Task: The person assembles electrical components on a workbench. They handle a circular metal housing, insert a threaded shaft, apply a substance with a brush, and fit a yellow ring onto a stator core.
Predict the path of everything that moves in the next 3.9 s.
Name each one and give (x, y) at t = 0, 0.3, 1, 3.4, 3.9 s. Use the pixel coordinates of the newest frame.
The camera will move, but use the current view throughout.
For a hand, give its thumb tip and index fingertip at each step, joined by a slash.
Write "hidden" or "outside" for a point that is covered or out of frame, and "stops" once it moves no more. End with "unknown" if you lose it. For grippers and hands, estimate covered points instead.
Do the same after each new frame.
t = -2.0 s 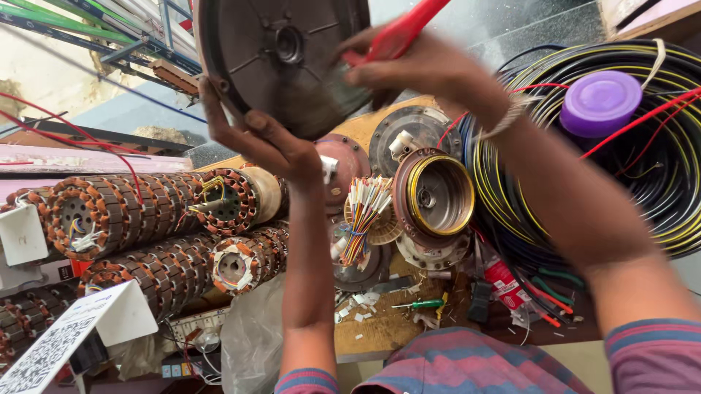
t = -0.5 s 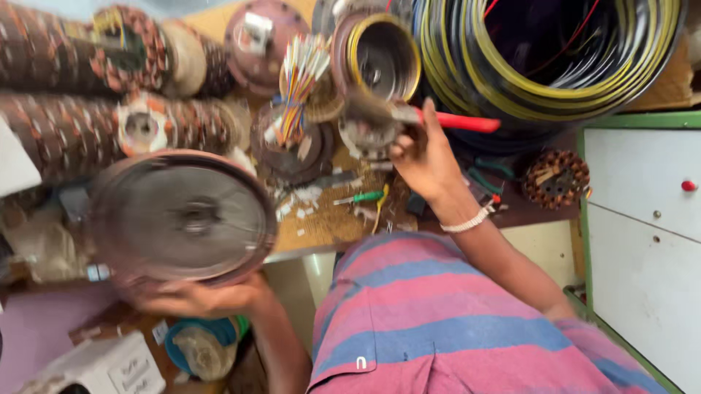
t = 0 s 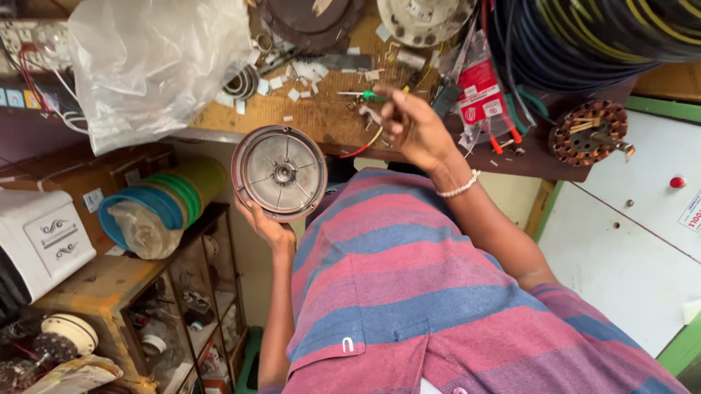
round maroon metal housing cover: (280, 172) (275, 166) (307, 112) (307, 112) (302, 103)
left hand: (248, 198)/(237, 185) (242, 185)/(233, 170) (294, 156)/(302, 159) (285, 157)/(277, 146) (277, 146)/(259, 119)
right hand: (399, 96)/(378, 92) (395, 141)/(383, 134) (407, 204)/(403, 196) unknown

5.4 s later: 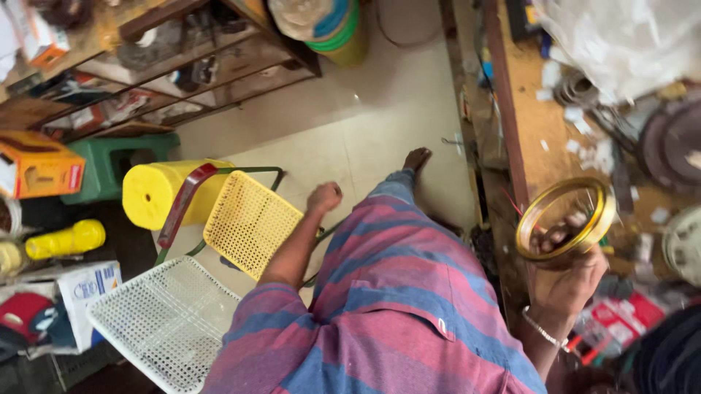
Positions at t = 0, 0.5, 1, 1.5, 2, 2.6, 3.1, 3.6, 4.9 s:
yellow-gold ring: (565, 219) (497, 183) (409, 138) (412, 278) (379, 364) outside outside (470, 276) (484, 331)
blue cylindrical stand with ribbed rim: hidden hidden hidden hidden hidden hidden (493, 239) (386, 171) (581, 186)
left hand: (342, 191)/(340, 190) (354, 154)/(356, 149) (295, 112)/(299, 109) (386, 141)/(389, 143) (478, 210)/(479, 212) (536, 221)/(537, 218) (473, 223)/(477, 215) (360, 170)/(364, 163) (548, 146)/(563, 138)
right hand: (594, 251)/(571, 226) (498, 189)/(490, 187) (419, 145)/(421, 135) (422, 284)/(429, 281) (396, 384)/(398, 381) outside outside (465, 275)/(464, 272) (488, 332)/(479, 327)

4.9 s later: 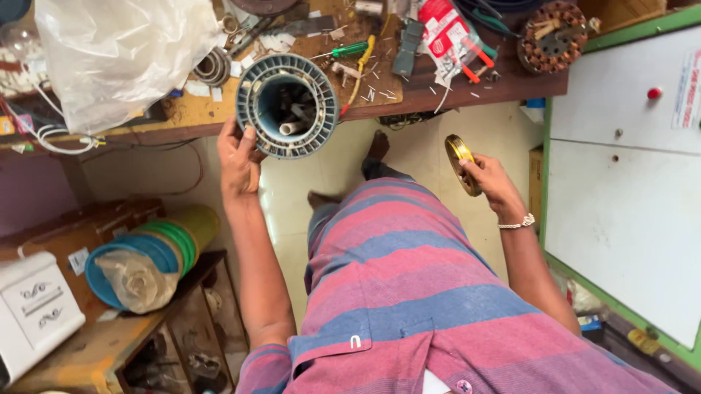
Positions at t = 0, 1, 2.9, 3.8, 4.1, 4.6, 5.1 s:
yellow-gold ring: (462, 165) (307, 19) (302, 29) (261, 31) (328, 38) (326, 19) (327, 46)
blue cylindrical stand with ribbed rim: (287, 106) (311, 53) stops
translucent white plastic bag: (126, 57) (126, 57) (108, 66) (144, 44) stops
left hand: (252, 127)/(248, 108) (244, 78)/(240, 64) (111, 57)/(124, 42) (225, 37)/outside (266, 50)/(244, 28) outside (277, 283)/(276, 287)
right hand: (463, 163)/(459, 169) (322, 109)/(316, 91) (305, 96)/(312, 79) (447, 66)/(440, 64) (428, 40)/(417, 41) outside (351, 147)/(345, 147)

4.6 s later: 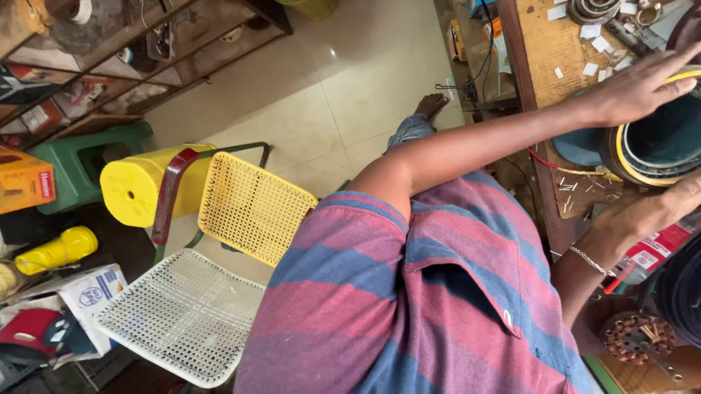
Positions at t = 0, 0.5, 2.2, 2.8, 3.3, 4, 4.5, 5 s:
yellow-gold ring: (668, 128) (643, 136) stops
small brown sandpaper piece: hidden hidden hidden (244, 16) (310, 72) (246, 39) (200, 15) (434, 119)
left hand: (693, 82)/outside (304, 116)/(298, 116) (204, 8)/outside (238, 23)/(245, 20) (301, 74)/(304, 77) outside (191, 21)/(197, 18) (417, 109)/(425, 106)
right hand: outside (505, 176)/(503, 170) (438, 161)/(439, 168) (382, 137)/(381, 132) (424, 139)/(421, 136) (333, 144)/(338, 140) (322, 101)/(324, 100) (444, 122)/(446, 111)

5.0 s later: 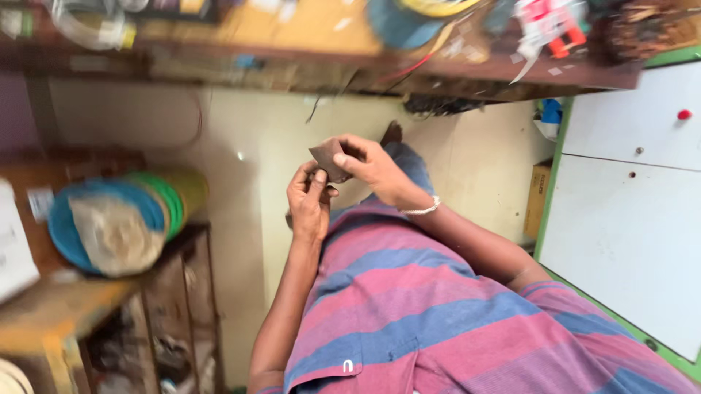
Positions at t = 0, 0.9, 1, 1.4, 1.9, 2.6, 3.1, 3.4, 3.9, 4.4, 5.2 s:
yellow-gold ring: (438, 5) outside outside outside outside outside outside outside outside outside outside
small brown sandpaper piece: (331, 159) (535, 15) outside outside hidden hidden hidden hidden hidden hidden outside
left hand: (315, 168)/(316, 158) outside outside outside outside outside outside outside outside outside outside
right hand: (337, 158)/(328, 148) (526, 27)/(520, 15) (514, 15)/outside outside outside outside outside outside outside outside outside

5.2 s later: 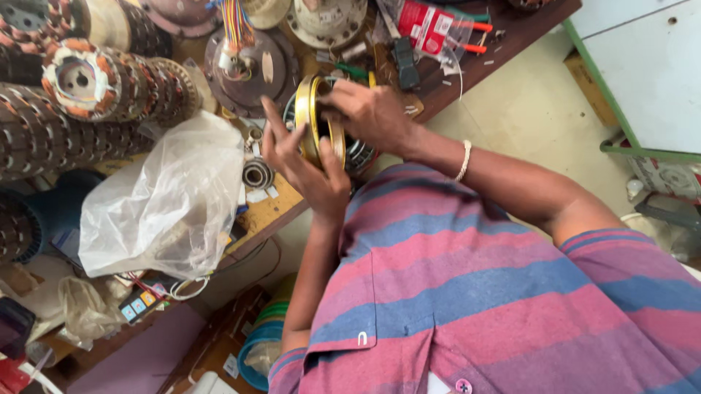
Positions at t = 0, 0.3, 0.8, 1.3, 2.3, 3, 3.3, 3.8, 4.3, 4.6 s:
small brown sandpaper piece: (326, 104) hidden hidden hidden hidden (322, 98) (323, 95) (323, 89) hidden hidden
left hand: (321, 138)/(293, 113) (327, 111)/(285, 69) (313, 131)/(289, 94) (323, 147)/(298, 115) (323, 154)/(291, 124) (313, 107)/(280, 70) (318, 130)/(281, 98) (322, 158)/(291, 130) (327, 123)/(285, 94) (320, 135)/(285, 103)
right hand: (334, 134)/(330, 124) (345, 131)/(341, 123) (335, 140)/(326, 131) (338, 139)/(330, 134) (344, 128)/(332, 122) (341, 119)/(339, 113) (344, 134)/(331, 127) (334, 133)/(321, 127) (339, 137)/(338, 130) (336, 139)/(331, 131)

